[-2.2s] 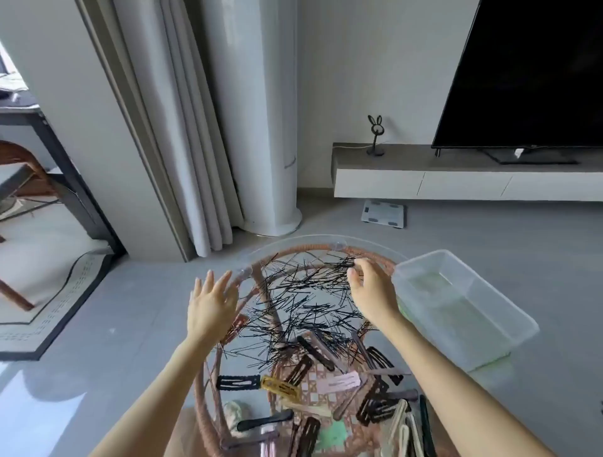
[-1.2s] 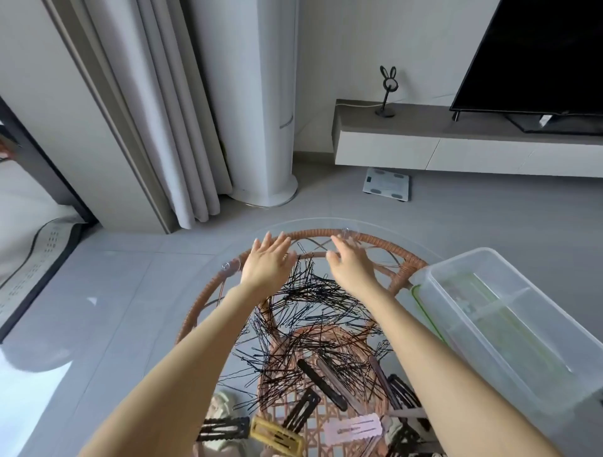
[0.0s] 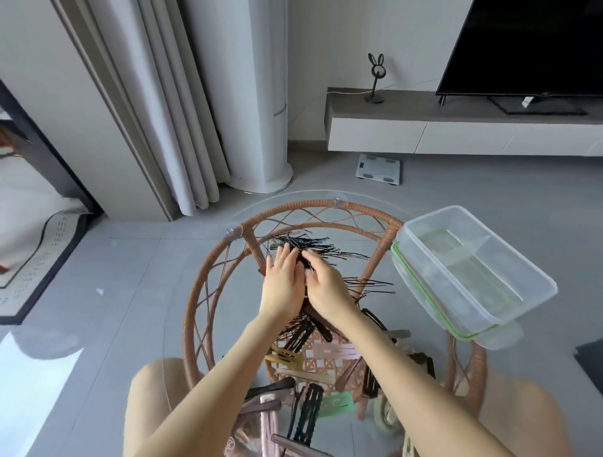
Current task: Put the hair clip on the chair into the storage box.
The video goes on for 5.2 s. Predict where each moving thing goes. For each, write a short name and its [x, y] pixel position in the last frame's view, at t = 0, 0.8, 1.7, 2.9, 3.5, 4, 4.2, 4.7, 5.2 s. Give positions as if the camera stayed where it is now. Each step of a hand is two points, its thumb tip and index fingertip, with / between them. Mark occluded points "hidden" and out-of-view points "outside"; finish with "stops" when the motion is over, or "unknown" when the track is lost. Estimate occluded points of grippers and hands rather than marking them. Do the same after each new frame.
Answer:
green hair clip: [334, 405] [336, 395] hidden [334, 378] outside stops
lilac-pink hair clip: [337, 351] [330, 347] [342, 340] [343, 334] stops
mustard yellow hair clip: [285, 357] [314, 359] hidden hidden hidden hidden hidden hidden hidden
bunch of long beige and dark hair clips: [396, 387] [380, 380] hidden [375, 363] [388, 340] [457, 293] [497, 265] [481, 289] [481, 289]
bunch of dark hair clips: hidden hidden hidden hidden [328, 340] [375, 280] [441, 260] [475, 283] [475, 283]
left hand: [300, 261]/[295, 243] [332, 388]/[310, 336] [362, 374]/[334, 327] [349, 394]/[351, 339] [334, 348]/[326, 349] [377, 290]/[364, 300] [438, 258]/[426, 270] [485, 268]/[471, 261] [378, 364]/[373, 318]
right hand: [308, 265]/[303, 246] [364, 389]/[374, 356] [329, 403]/[364, 339] [355, 409]/[367, 333] [415, 360]/[401, 354] [500, 302]/[490, 298] [539, 268]/[526, 272] [536, 268]/[512, 256] [411, 428]/[397, 343]

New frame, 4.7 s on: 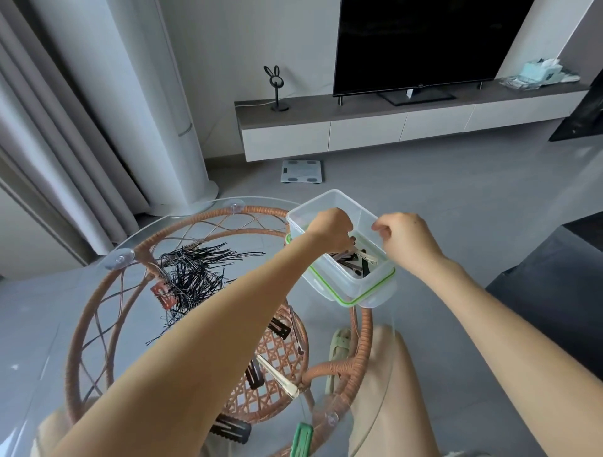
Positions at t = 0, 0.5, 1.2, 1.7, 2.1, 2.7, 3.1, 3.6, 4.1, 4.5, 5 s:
green hair clip: [301, 441] [301, 441] [301, 441] [261, 412] [267, 404] stops
pink hair clip: [190, 376] [190, 376] [190, 376] [190, 376] [190, 376] [190, 376] [190, 376] [190, 376] [190, 376] [190, 376] [190, 407]
black slotted hair clip: [229, 428] [229, 428] [229, 437] [235, 424] [235, 424] [224, 389] [228, 366] [316, 241] [353, 261] hidden hidden
black slotted hair clip: [254, 373] [254, 373] [254, 373] [254, 373] [254, 373] [256, 385] [277, 351] [339, 249] [346, 261] stops
black slotted hair clip: [278, 328] [278, 328] [278, 328] [278, 328] [278, 328] [294, 303] [305, 285] [355, 237] hidden hidden hidden
long cream hair clip: [277, 375] [277, 375] [281, 358] [284, 345] [287, 337] [273, 326] [305, 294] [366, 217] [359, 244] [353, 266] [353, 266]
long mauve hair clip: [296, 330] [296, 330] [292, 371] [274, 402] [266, 388] [255, 371] [255, 371] [255, 371] [255, 371] [255, 371] [246, 364]
left hand: [351, 238]/[344, 235] [257, 349]/[256, 307] [229, 407]/[245, 357] [225, 404]/[237, 375] [223, 385]/[218, 352] [208, 402]/[226, 374] [211, 381]/[219, 372] [300, 257]/[310, 245] [352, 245]/[353, 238] [282, 244]/[290, 231] [185, 435]/[208, 391]
right hand: [389, 229]/[373, 223] [294, 398]/[281, 325] [301, 378]/[273, 353] [268, 411]/[270, 395] [273, 345]/[301, 322] [256, 363]/[257, 344] [290, 322]/[288, 317] [348, 239]/[349, 235] [371, 247]/[365, 235] [351, 243]/[347, 230] [257, 410]/[249, 363]

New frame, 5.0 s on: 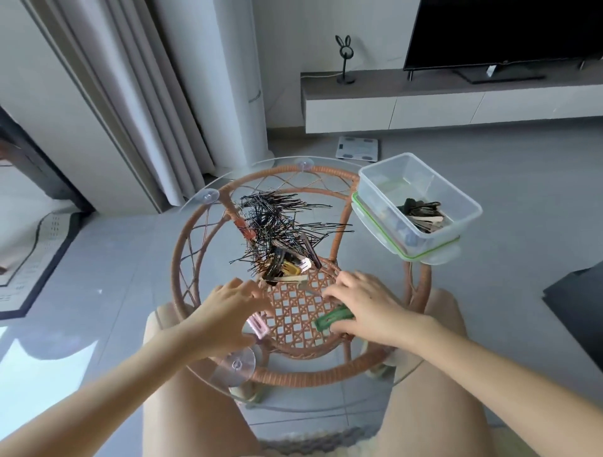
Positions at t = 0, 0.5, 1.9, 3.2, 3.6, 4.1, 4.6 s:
green hair clip: [333, 318] [337, 296] [363, 277] [428, 200] stops
pink hair clip: [257, 324] [272, 290] [271, 233] [407, 209] stops
mustard yellow hair clip: [290, 269] [290, 269] [290, 269] [290, 269] [287, 278] [283, 262] [279, 245]
long cream hair clip: [291, 278] [293, 277] [288, 210] hidden hidden hidden hidden
long mauve hair clip: [314, 291] [319, 286] [336, 268] hidden hidden hidden hidden
left hand: [265, 332]/[283, 304] [287, 288]/[276, 283] [286, 223]/[286, 221] [312, 205]/[318, 203] [297, 287]/[296, 260] [277, 283]/[281, 276] [283, 222]/[289, 227]
right hand: [324, 324]/[318, 289] [339, 296]/[334, 280] [357, 278]/[358, 268] [334, 255]/[333, 223] [290, 268]/[307, 245] [320, 257]/[324, 255] [348, 214]/[345, 221]

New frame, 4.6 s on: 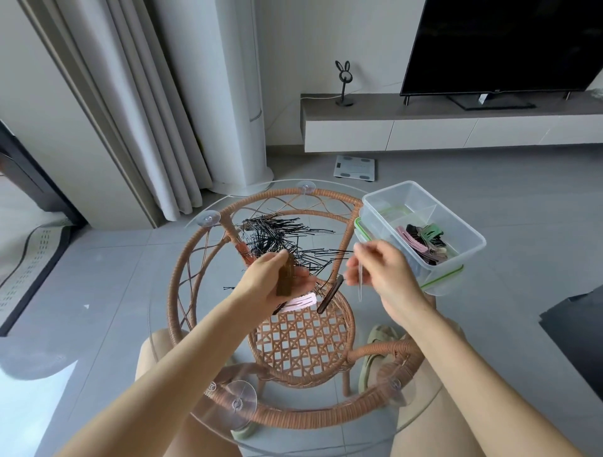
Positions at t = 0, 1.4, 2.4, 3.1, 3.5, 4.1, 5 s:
reddish-brown hair clip: [245, 253] [245, 253] [251, 258] [244, 232] [257, 223] [320, 235] [377, 239]
black slotted hair clip: hidden hidden [280, 298] [277, 299] [290, 289] [356, 260] hidden
long black hair clip: [330, 294] hidden [296, 281] hidden hidden [385, 243] hidden
left hand: [288, 252]/[294, 257] [369, 204]/[375, 205] [252, 247]/[237, 250] [239, 216]/[233, 220] [254, 211]/[249, 211] [310, 222]/[315, 221] [373, 213]/[366, 208]
right hand: [354, 246]/[351, 254] [428, 221]/[412, 211] [312, 285]/[309, 276] [284, 295]/[291, 287] [300, 288]/[304, 296] [366, 256]/[360, 255] [365, 216]/[375, 233]

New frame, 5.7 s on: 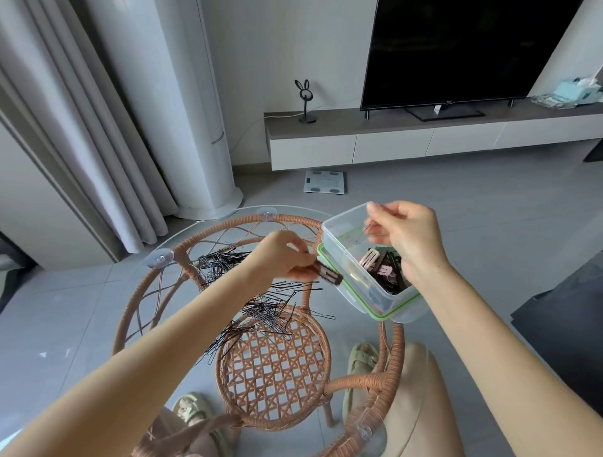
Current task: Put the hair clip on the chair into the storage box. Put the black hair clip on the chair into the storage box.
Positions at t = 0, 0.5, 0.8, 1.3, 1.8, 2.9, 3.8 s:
clear storage box with green-rimmed lid: [373, 261] [373, 261] [373, 261] [373, 261] [373, 261] [373, 261] [352, 280]
pile of thin black hairpins: [253, 302] [253, 302] [253, 302] [253, 302] [239, 296] [242, 350] [239, 352]
reddish-brown hair clip: [327, 273] [381, 233] [385, 275] [385, 275] [385, 275] [385, 275] hidden
left hand: [313, 259]/[310, 256] [366, 225]/[365, 220] [329, 214]/[340, 218] [203, 244]/[206, 239] [224, 243]/[219, 230] [232, 296]/[245, 290] [233, 297]/[246, 293]
right hand: [366, 204]/[369, 214] [400, 220]/[403, 227] [381, 217]/[384, 226] [336, 219]/[332, 233] [262, 266]/[280, 246] [262, 298]/[256, 288] [329, 299]/[316, 284]

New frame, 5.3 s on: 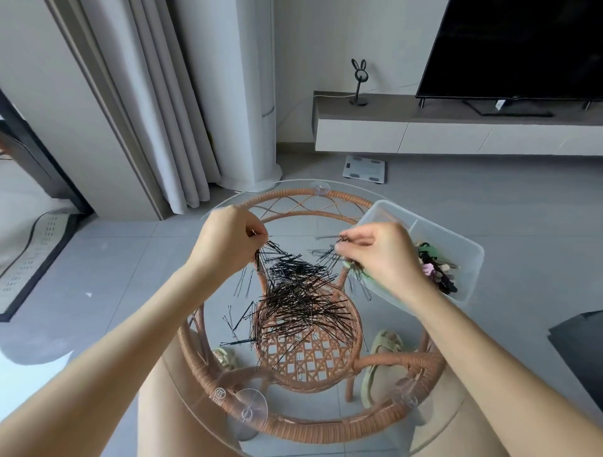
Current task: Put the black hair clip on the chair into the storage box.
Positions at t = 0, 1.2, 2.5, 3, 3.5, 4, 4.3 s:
pile of thin black hairpins: [300, 297] [300, 297] [299, 305] [287, 311] [295, 310] [292, 303] [297, 306]
small bunch of black hairpins: [258, 256] [379, 243] stops
small bunch of black hairpins: [337, 253] [385, 245] stops
left hand: [258, 234]/[266, 237] [377, 213]/[389, 218] [288, 266]/[298, 257] [269, 277]/[269, 267] [295, 347]/[288, 279] [267, 306]/[273, 278] [263, 290]/[266, 282]
right hand: [334, 247]/[340, 231] [435, 219]/[429, 229] [320, 274]/[315, 269] [286, 296]/[281, 277] [291, 344]/[320, 284] [309, 306]/[318, 300] [326, 284]/[329, 268]

